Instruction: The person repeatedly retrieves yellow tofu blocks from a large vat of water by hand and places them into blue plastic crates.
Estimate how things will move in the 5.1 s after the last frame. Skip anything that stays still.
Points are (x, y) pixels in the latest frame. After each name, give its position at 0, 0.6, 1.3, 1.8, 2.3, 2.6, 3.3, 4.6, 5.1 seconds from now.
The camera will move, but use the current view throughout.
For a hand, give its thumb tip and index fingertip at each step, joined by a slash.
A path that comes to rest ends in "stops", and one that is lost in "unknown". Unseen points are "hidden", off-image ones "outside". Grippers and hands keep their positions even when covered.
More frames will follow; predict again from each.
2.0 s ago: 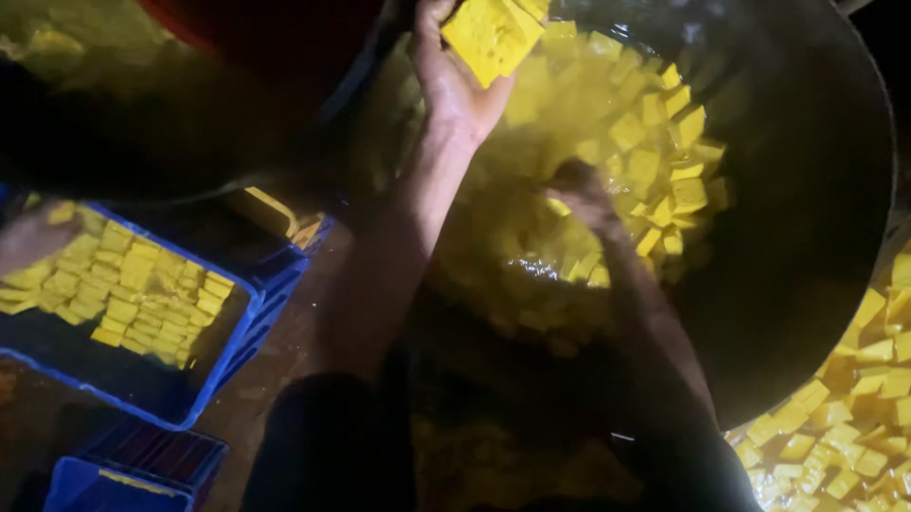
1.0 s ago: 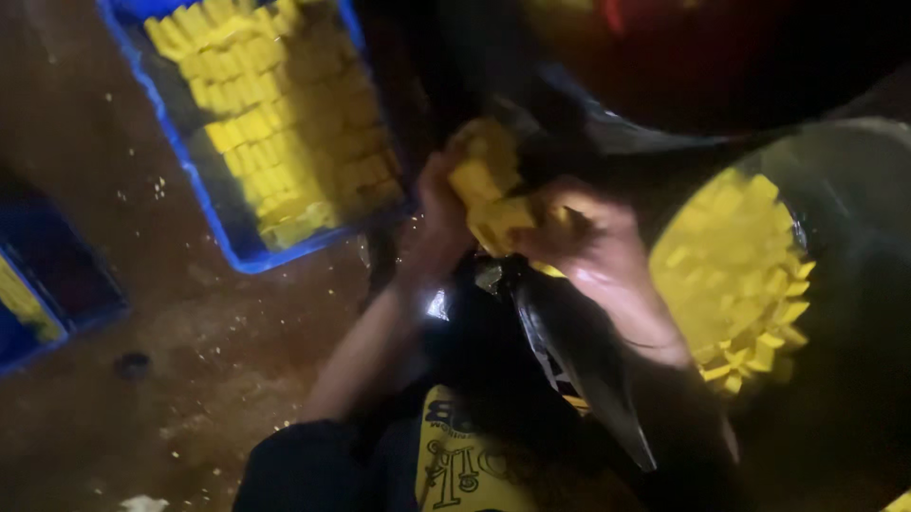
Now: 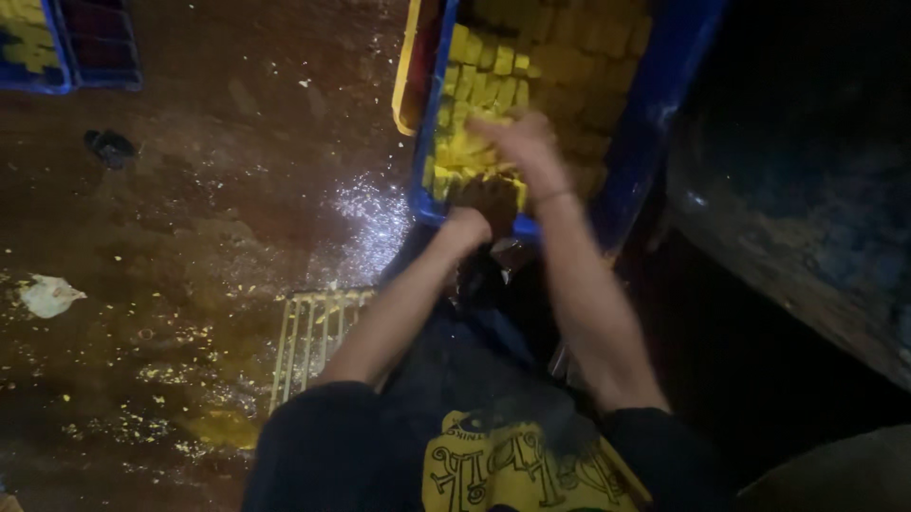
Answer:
stack of yellow tofu blocks: hidden hidden hidden hidden hidden (755, 260) (742, 261) outside (613, 126)
left hand: (507, 205)/(503, 181) (543, 205)/(567, 193) (609, 267)/(635, 260) (629, 254)/(635, 232) (685, 246)/(671, 217) (724, 204)/(717, 205) (736, 240)/(739, 228) outside (586, 102)/(623, 80)
right hand: (478, 131)/(497, 127) (642, 330)/(610, 287) (616, 286)/(634, 271) (651, 288)/(651, 281) (723, 200)/(719, 209) (758, 267)/(760, 259) (781, 266)/(805, 244) (646, 229)/(658, 228) (732, 298)/(742, 281)

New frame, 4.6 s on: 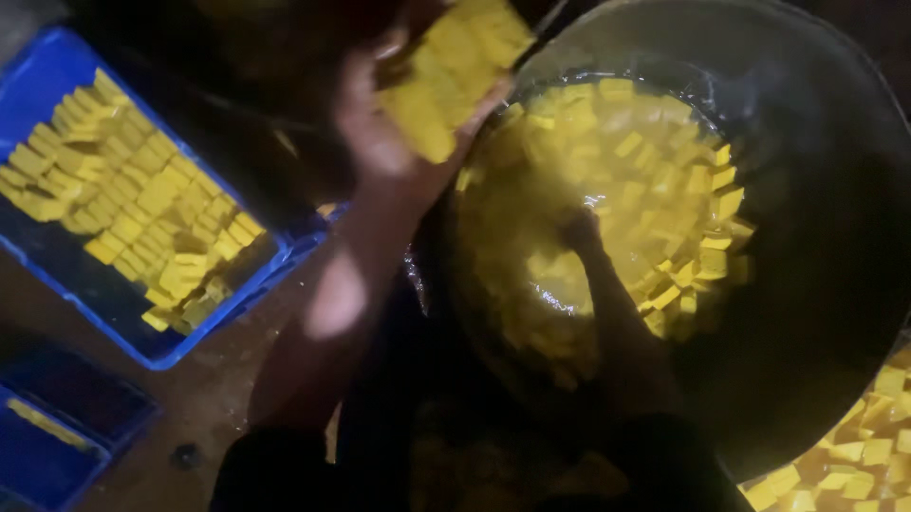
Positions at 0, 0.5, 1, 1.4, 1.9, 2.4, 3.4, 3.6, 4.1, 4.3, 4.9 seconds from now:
stack of yellow tofu blocks: (453, 74) (223, 184) (276, 231) (222, 259) (164, 200) hidden hidden hidden hidden hidden hidden
small handful of yellow tofu blocks: hidden (552, 243) (216, 284) (225, 263) (164, 200) hidden hidden hidden hidden hidden hidden
left hand: (386, 52)/(449, 27) (167, 183)/(211, 149) (243, 222)/(263, 198) (187, 234)/(250, 217) (203, 264)/(190, 250) (202, 293)/(186, 269) (231, 242)/(213, 225) (308, 242)/(295, 219) (498, 269)/(499, 265) (488, 272)/(489, 269) (531, 222)/(533, 219)
right hand: (541, 214)/(556, 207) (542, 252)/(544, 232) (210, 272)/(211, 257) (183, 280)/(180, 246) (167, 201)/(164, 194) (231, 261)/(219, 257) (277, 310)/(275, 281) (418, 333)/(433, 297) (503, 301)/(511, 286) (499, 304)/(505, 291) (581, 197)/(602, 193)

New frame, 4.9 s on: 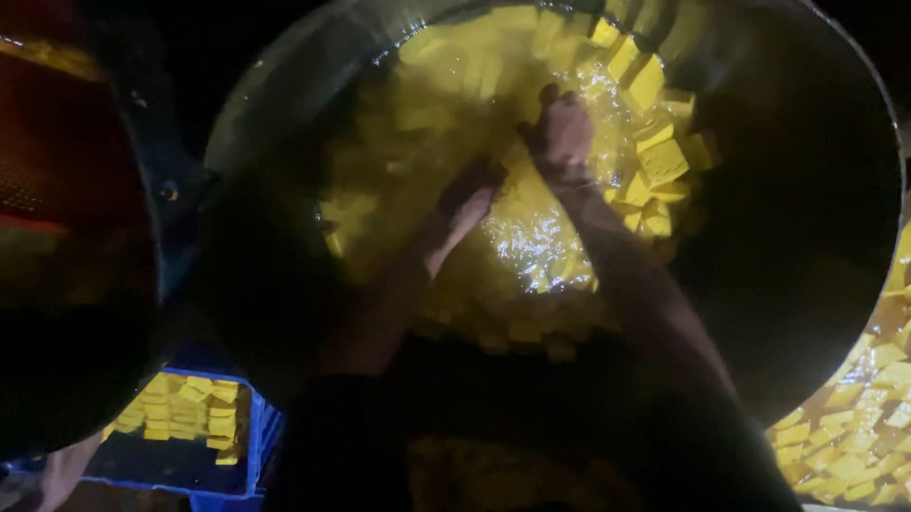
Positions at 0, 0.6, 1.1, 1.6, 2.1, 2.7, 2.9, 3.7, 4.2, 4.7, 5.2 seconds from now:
stack of yellow tofu blocks: hidden (504, 153) (515, 170) (409, 85) (311, 204) outside (152, 430) (190, 458) (173, 434) hidden hidden
small handful of yellow tofu blocks: hidden hidden hidden hidden hidden (414, 245) (306, 396) (196, 461) (173, 434) hidden hidden
left hand: (491, 187)/(492, 179) (495, 154)/(506, 138) (499, 133)/(512, 122) (344, 76)/(383, 49) (238, 210)/(265, 157) outside (131, 466)/(131, 434) (149, 443)/(179, 401) (252, 405)/(238, 393) (244, 398)/(216, 399) (459, 307)/(477, 270)
right hand: (527, 132)/(548, 110) (577, 137)/(590, 131) (522, 145)/(519, 105) (427, 108)/(421, 82) (419, 211)/(413, 191) (425, 248)/(413, 246) (336, 405)/(301, 380) (157, 495)/(137, 455) (158, 443)/(174, 412) (230, 415)/(224, 384) (492, 335)/(496, 309)

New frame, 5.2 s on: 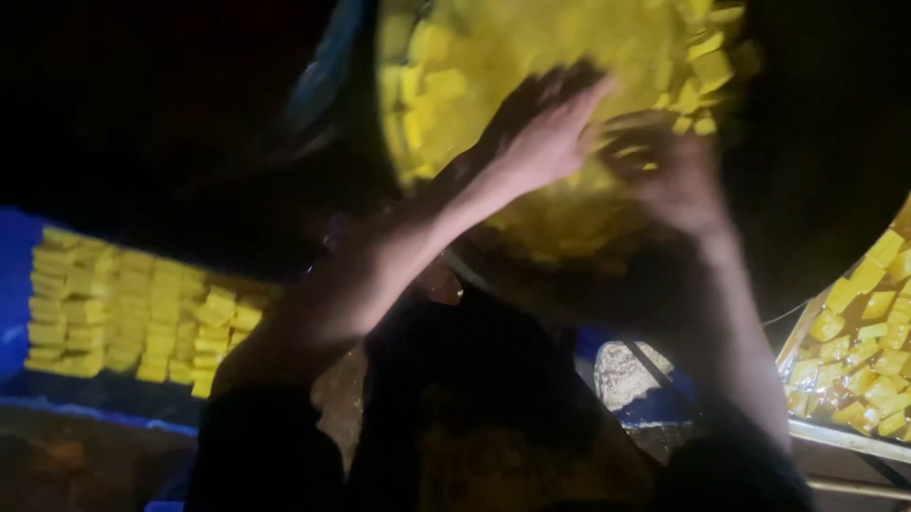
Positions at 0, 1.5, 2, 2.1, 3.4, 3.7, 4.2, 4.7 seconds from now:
stack of yellow tofu blocks: hidden (602, 30) (590, 66) (594, 55) (283, 61) (205, 254) (207, 299) (164, 323)
small handful of yellow tofu blocks: hidden hidden hidden hidden hidden (424, 171) (174, 370) (164, 323)
left hand: (573, 135)/(607, 76) (526, 72)/(533, 66) (557, 58)/(578, 49) (559, 51)/(581, 40) (200, 93)/outside (165, 267)/(156, 223) (181, 312)/(178, 272) (182, 336)/(201, 313)
right hand: (602, 166)/(604, 144) (620, 46)/(602, 21) (619, 25)/outside (599, 37)/outside (478, 116)/(462, 113) (425, 186)/(395, 145) (180, 385)/(125, 339) (180, 333)/(161, 311)

